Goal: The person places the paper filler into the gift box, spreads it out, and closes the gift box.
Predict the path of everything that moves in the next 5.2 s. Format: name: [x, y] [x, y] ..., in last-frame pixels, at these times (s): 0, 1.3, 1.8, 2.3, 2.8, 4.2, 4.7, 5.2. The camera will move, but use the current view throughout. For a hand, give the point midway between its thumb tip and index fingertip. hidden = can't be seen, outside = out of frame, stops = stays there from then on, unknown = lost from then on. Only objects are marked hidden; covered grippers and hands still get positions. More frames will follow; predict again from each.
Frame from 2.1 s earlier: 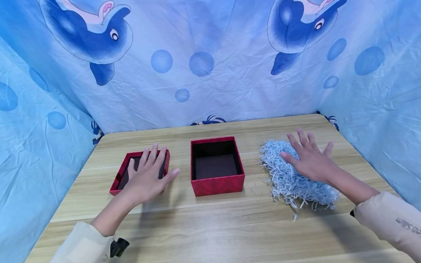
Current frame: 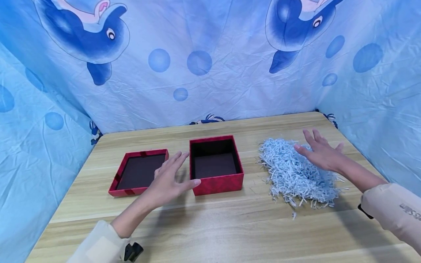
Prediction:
light blue shredded paper filler: [296, 173] [296, 173] [296, 173] [296, 173] [294, 173] [294, 171] [295, 162] [293, 156]
right hand: [300, 137] [299, 138] [298, 141] [292, 152] [291, 166] [297, 163] [299, 151] [295, 144]

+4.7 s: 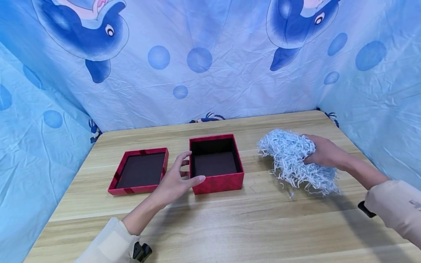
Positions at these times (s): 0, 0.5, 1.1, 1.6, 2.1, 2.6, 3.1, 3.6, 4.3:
light blue shredded paper filler: [295, 161] [294, 155] [287, 146] [271, 142] [255, 142] [237, 144] [221, 145] [214, 148] [210, 152]
right hand: [300, 150] [296, 143] [289, 136] [274, 133] [259, 131] [241, 132] [222, 135] [216, 138] [211, 146]

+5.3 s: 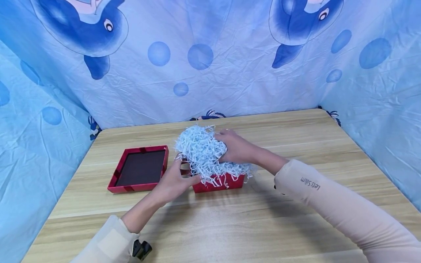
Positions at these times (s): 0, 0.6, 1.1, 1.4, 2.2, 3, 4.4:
right hand: [210, 151] [206, 152] [198, 149] [197, 154] [202, 155] [194, 151] [198, 155]

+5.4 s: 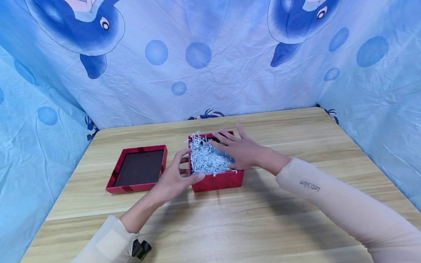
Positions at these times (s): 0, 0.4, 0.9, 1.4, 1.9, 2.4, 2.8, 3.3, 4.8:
right hand: [214, 156] [208, 155] [218, 144] [220, 146] [214, 152] [200, 154] unknown

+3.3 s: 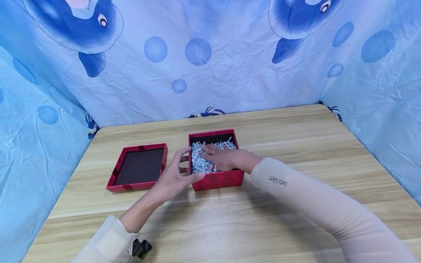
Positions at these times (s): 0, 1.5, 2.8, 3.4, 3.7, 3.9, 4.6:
right hand: [198, 163] [203, 163] [206, 145] unknown

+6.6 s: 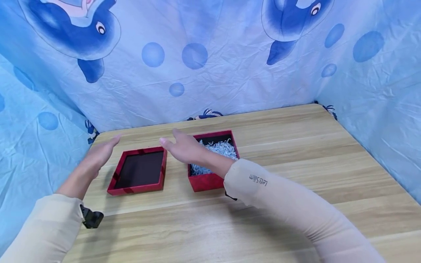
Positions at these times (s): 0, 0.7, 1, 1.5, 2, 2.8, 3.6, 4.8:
red gift box lid: [138, 170] [138, 170] [138, 170] [139, 170] [139, 170] [139, 170] [137, 166] [149, 137]
left hand: [107, 138] [106, 150] [107, 153] [109, 155] [112, 157] [113, 159] [113, 154] [123, 129]
right hand: [162, 135] [151, 151] [151, 157] [155, 160] [153, 163] [152, 163] [150, 158] [157, 127]

